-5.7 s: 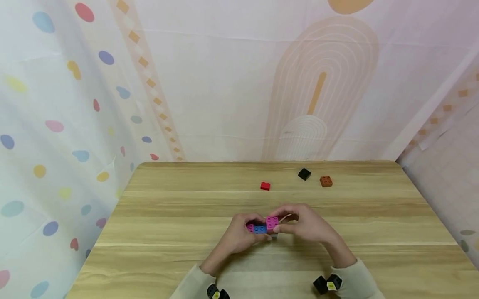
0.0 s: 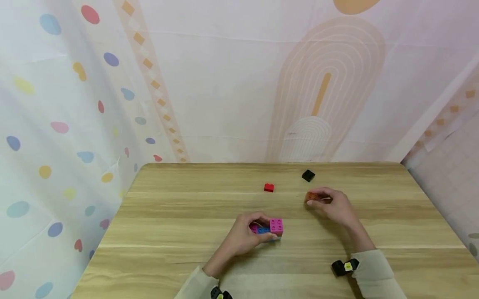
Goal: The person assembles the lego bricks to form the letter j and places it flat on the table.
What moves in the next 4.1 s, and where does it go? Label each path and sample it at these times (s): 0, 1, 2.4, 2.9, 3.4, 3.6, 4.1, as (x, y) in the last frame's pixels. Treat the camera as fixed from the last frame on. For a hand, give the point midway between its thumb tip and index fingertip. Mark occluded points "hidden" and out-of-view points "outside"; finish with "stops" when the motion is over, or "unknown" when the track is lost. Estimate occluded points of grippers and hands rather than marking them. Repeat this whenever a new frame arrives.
orange-brown square lego brick: (311, 198) (295, 203) (277, 221) stops
right hand: (297, 196) (280, 203) (262, 221) stops

